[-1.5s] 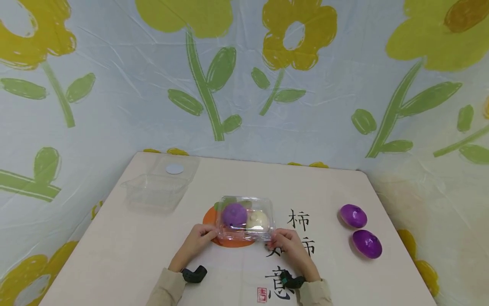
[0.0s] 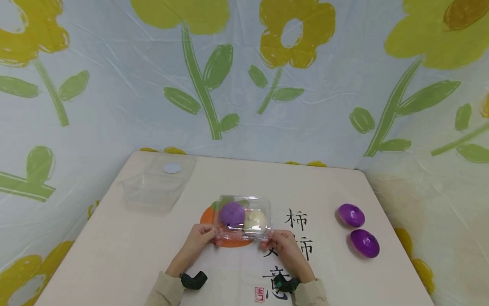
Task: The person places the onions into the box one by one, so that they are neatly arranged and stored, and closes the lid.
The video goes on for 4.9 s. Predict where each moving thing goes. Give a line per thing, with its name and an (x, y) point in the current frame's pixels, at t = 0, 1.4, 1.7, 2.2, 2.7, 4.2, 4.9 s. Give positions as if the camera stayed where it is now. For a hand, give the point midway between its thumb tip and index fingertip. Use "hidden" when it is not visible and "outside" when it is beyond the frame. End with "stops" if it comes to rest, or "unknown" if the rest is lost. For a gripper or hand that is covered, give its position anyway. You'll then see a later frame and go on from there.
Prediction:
left hand: (219, 237) (219, 235) (218, 236) (218, 235) (214, 233) (210, 226) (222, 223)
right hand: (267, 238) (267, 239) (266, 240) (267, 239) (266, 238) (280, 225) (269, 225)

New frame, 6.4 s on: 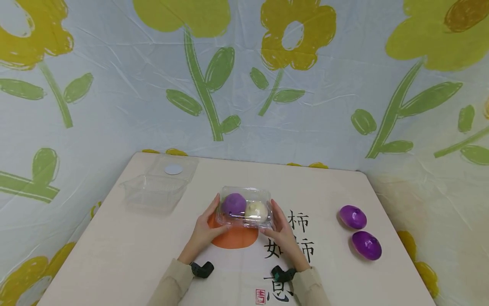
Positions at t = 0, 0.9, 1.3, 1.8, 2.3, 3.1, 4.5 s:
clear plastic box with a purple and a white onion: (245, 208) (247, 182) (247, 177) (246, 173) stops
left hand: (225, 211) (229, 185) (230, 179) (226, 175) (226, 175) (222, 176) (160, 226)
right hand: (267, 216) (267, 188) (267, 182) (266, 181) (266, 180) (269, 181) (231, 208)

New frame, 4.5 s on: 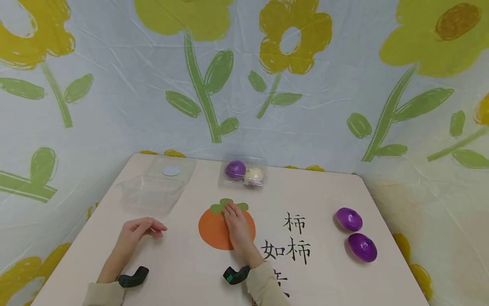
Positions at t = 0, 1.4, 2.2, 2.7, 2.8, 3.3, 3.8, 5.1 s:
clear hinged plastic box with a white round label: (157, 184) (157, 184) (167, 207) (180, 222) (182, 225) (199, 230) (215, 230) (233, 229)
left hand: (157, 225) (115, 190) (125, 213) (142, 237) (146, 241) (164, 249) (184, 250) (208, 240)
right hand: (228, 209) (169, 206) (188, 224) (202, 243) (206, 248) (225, 251) (245, 250) (265, 251)

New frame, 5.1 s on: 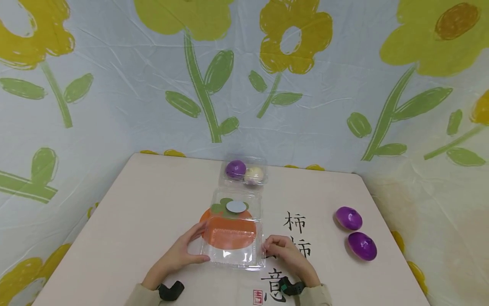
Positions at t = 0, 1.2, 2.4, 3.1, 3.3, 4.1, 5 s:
right hand: (266, 250) (272, 241) (351, 215) (382, 233) (375, 236) (365, 236) (359, 237)

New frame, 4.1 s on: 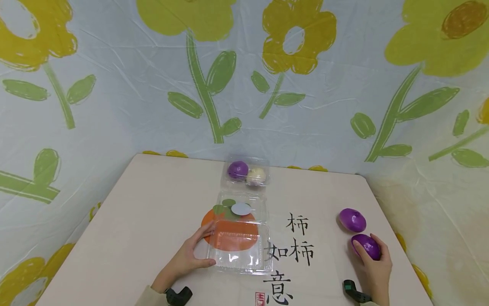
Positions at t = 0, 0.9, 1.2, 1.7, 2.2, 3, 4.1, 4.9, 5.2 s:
purple onion: (366, 247) (362, 246) (355, 244) (340, 241) (320, 238) (292, 234) (263, 232) (246, 238) (239, 240)
right hand: (369, 239) (363, 239) (356, 238) (338, 236) (317, 232) (288, 229) (258, 229) (238, 235) (232, 238)

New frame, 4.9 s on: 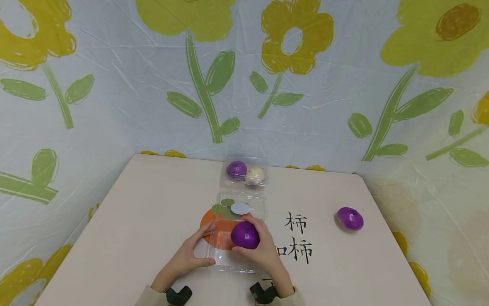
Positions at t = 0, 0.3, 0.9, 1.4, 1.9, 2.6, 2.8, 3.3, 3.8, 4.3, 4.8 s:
purple onion: (245, 236) (239, 239) (230, 242) (228, 245) (233, 245) (231, 243) stops
right hand: (237, 234) (232, 237) (224, 244) (222, 246) (231, 247) (229, 245) (228, 243) (227, 241) (231, 238) (242, 233) (278, 222)

